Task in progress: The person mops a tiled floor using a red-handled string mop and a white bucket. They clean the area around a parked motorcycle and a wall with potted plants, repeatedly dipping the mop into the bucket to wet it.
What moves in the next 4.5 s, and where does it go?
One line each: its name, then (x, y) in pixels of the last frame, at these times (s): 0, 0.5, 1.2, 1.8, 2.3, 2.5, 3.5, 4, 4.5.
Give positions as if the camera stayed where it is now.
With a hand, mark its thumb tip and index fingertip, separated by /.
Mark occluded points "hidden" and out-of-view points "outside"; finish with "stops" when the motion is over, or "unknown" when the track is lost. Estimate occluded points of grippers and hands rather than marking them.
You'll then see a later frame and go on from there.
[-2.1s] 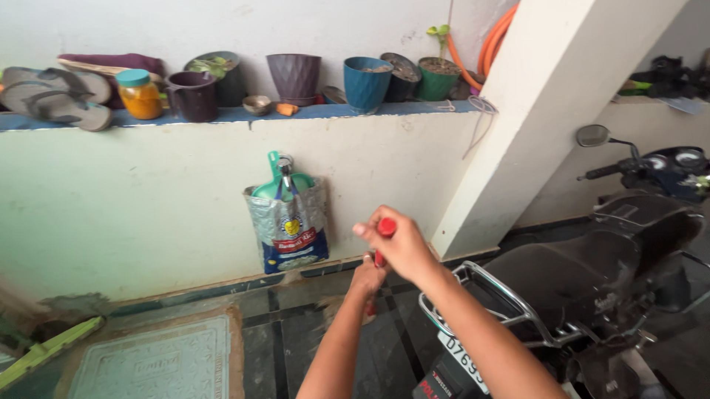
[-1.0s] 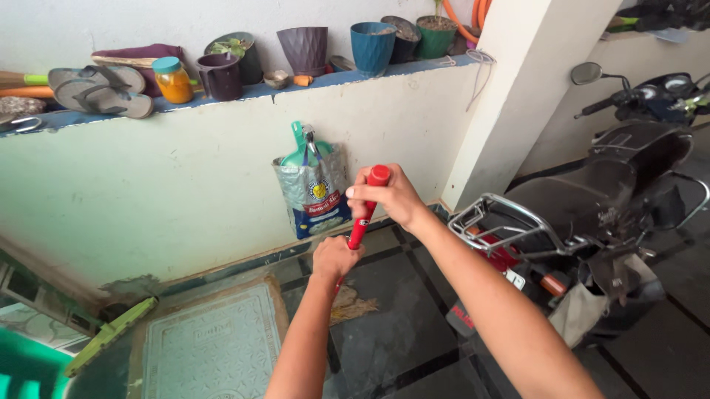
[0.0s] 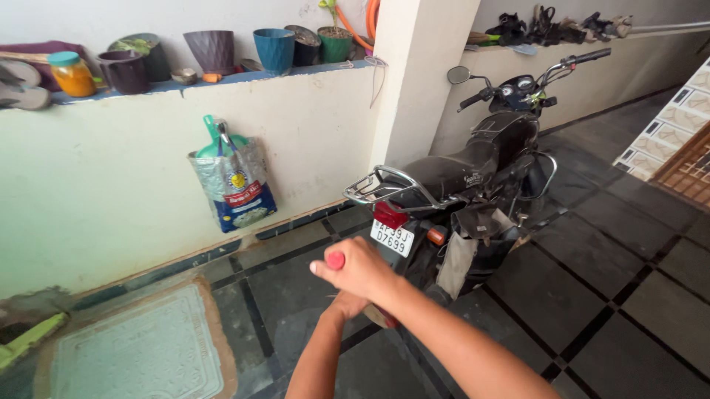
red-handled string mop: (348, 286) (308, 276) (242, 282) (307, 289) (305, 281) (280, 280) (226, 275) (191, 267) (183, 240)
left hand: (383, 292)/(382, 272) (323, 285)/(322, 284) (258, 288)/(248, 284) (333, 280)/(321, 281) (323, 271)/(313, 266) (296, 272)/(283, 271) (246, 274)/(242, 274) (220, 267)/(218, 265) (212, 242)/(211, 244)
right hand: (314, 265)/(338, 271) (258, 228)/(273, 235) (233, 256)/(247, 263) (313, 191)/(333, 206) (280, 241)/(297, 242) (263, 266)/(273, 260) (204, 229)/(230, 238) (146, 212)/(178, 225) (132, 165)/(162, 178)

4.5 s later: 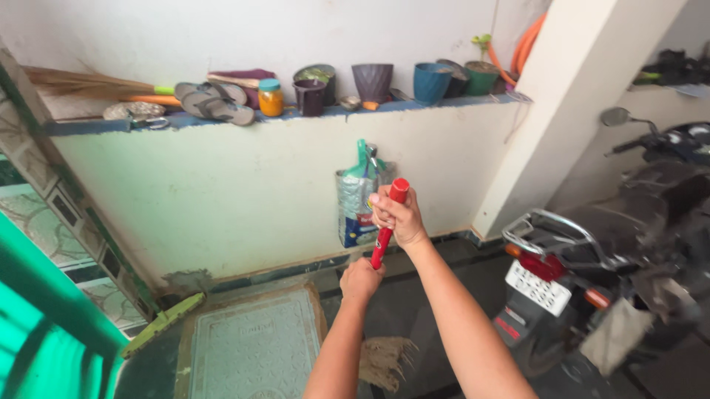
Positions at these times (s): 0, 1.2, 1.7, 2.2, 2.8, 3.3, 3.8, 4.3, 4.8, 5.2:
red-handled string mop: (376, 263) (274, 238) (171, 270) (122, 284) (95, 305) (149, 292) (188, 263) (165, 250) (162, 286) (181, 274)
left hand: (382, 265)/(376, 265) (281, 245)/(279, 258) (191, 276)/(181, 278) (148, 300)/(135, 305) (130, 310)/(121, 313) (185, 312)/(173, 309) (215, 275)/(211, 272) (200, 262)/(192, 262) (188, 297)/(184, 296) (209, 283)/(204, 284)
right hand: (374, 195)/(393, 209) (257, 220)/(253, 215) (168, 250)/(158, 250) (111, 229)/(98, 222) (41, 247)/(72, 255) (91, 253)/(132, 247) (137, 224)/(180, 215) (100, 182)/(145, 186) (101, 249)/(128, 247) (122, 254)/(157, 245)

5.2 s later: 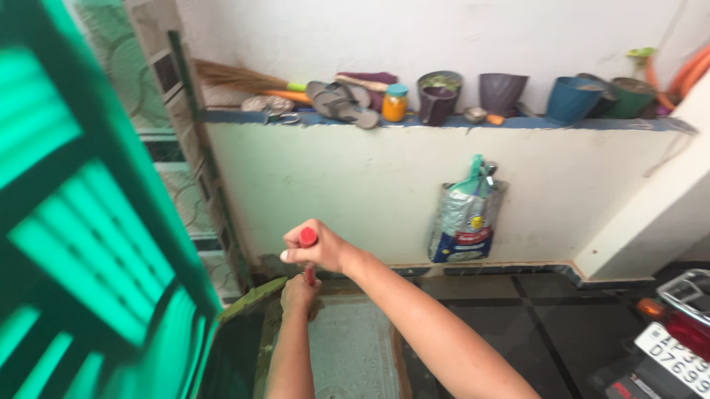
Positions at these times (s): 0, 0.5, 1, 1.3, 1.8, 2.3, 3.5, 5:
red-handled string mop: (309, 276) (364, 278) (368, 282) (331, 283) (316, 298) (392, 322) outside outside
left hand: (320, 283)/(314, 282) (376, 285)/(368, 277) (375, 298)/(375, 290) (336, 299)/(331, 293) (318, 313)/(310, 304) (395, 329)/(388, 322) outside outside
right hand: (286, 258)/(313, 253) (337, 254)/(364, 252) (330, 237)/(352, 244) (319, 234)/(337, 243) (321, 249)/(339, 259) (378, 283)/(401, 295) outside outside

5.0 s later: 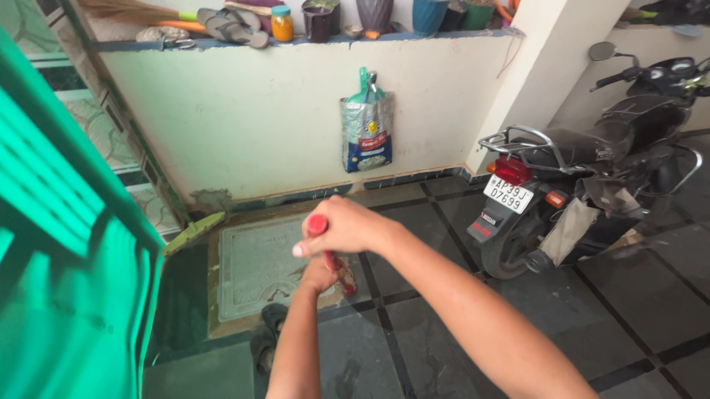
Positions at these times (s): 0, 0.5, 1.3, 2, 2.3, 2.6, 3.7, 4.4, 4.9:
red-handled string mop: (331, 263) (276, 282) (236, 312) (335, 278) (394, 273) (470, 292) (536, 319) (548, 269) (570, 229)
left hand: (343, 270)/(340, 264) (288, 289)/(281, 292) (254, 323)/(245, 319) (338, 291)/(330, 285) (395, 286)/(384, 282) (477, 306)/(467, 289) (526, 334)/(521, 326) (529, 285)/(519, 276) (554, 252)/(541, 244)
right hand: (298, 253)/(315, 250) (251, 229)/(262, 232) (210, 241)/(222, 248) (341, 256)/(350, 264) (407, 247)/(415, 256) (490, 291)/(496, 293) (551, 296)/(555, 295) (596, 249)/(592, 247) (635, 171)/(632, 166)

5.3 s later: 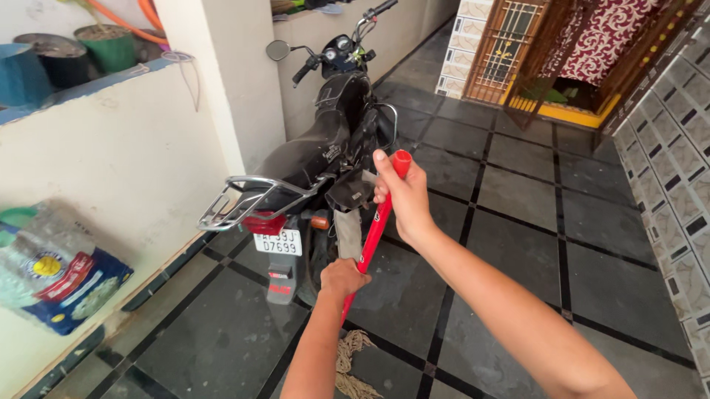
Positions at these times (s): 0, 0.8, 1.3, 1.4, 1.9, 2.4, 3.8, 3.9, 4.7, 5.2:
red-handled string mop: (364, 263) (398, 230) (409, 218) (418, 219) (476, 245) (455, 233) (445, 260) (458, 259) (556, 285) (677, 339)
left hand: (369, 278)/(356, 273) (396, 241)/(383, 243) (402, 233)/(391, 231) (414, 232)/(403, 224) (483, 258)/(473, 242) (451, 254)/(448, 250) (434, 279)/(417, 274) (453, 272)/(429, 264) (548, 281)/(522, 275) (657, 349)/(632, 337)
right hand: (379, 155)/(386, 172) (407, 204)/(418, 208) (421, 200)/(435, 201) (427, 194)/(441, 197) (452, 204)/(468, 206) (436, 188)/(448, 192) (493, 161)/(500, 186) (514, 162)/(517, 186) (622, 248)/(627, 250) outside

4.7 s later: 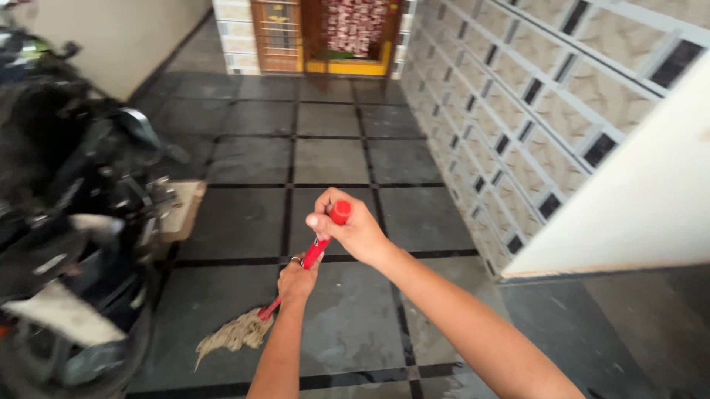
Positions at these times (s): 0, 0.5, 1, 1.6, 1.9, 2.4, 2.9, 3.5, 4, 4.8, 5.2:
red-handled string mop: (306, 265) (412, 271) (401, 319) outside outside outside outside outside outside outside outside
left hand: (321, 253)/(304, 254) (421, 275)/(409, 269) (417, 313)/(396, 322) (384, 387)/(365, 380) (368, 394)/(348, 379) (528, 364)/(469, 331) unknown
right hand: (311, 219)/(321, 218) (412, 251)/(419, 234) (407, 266)/(414, 261) (412, 293)/(414, 300) (388, 362)/(396, 329) outside/(517, 341) outside outside outside outside outside

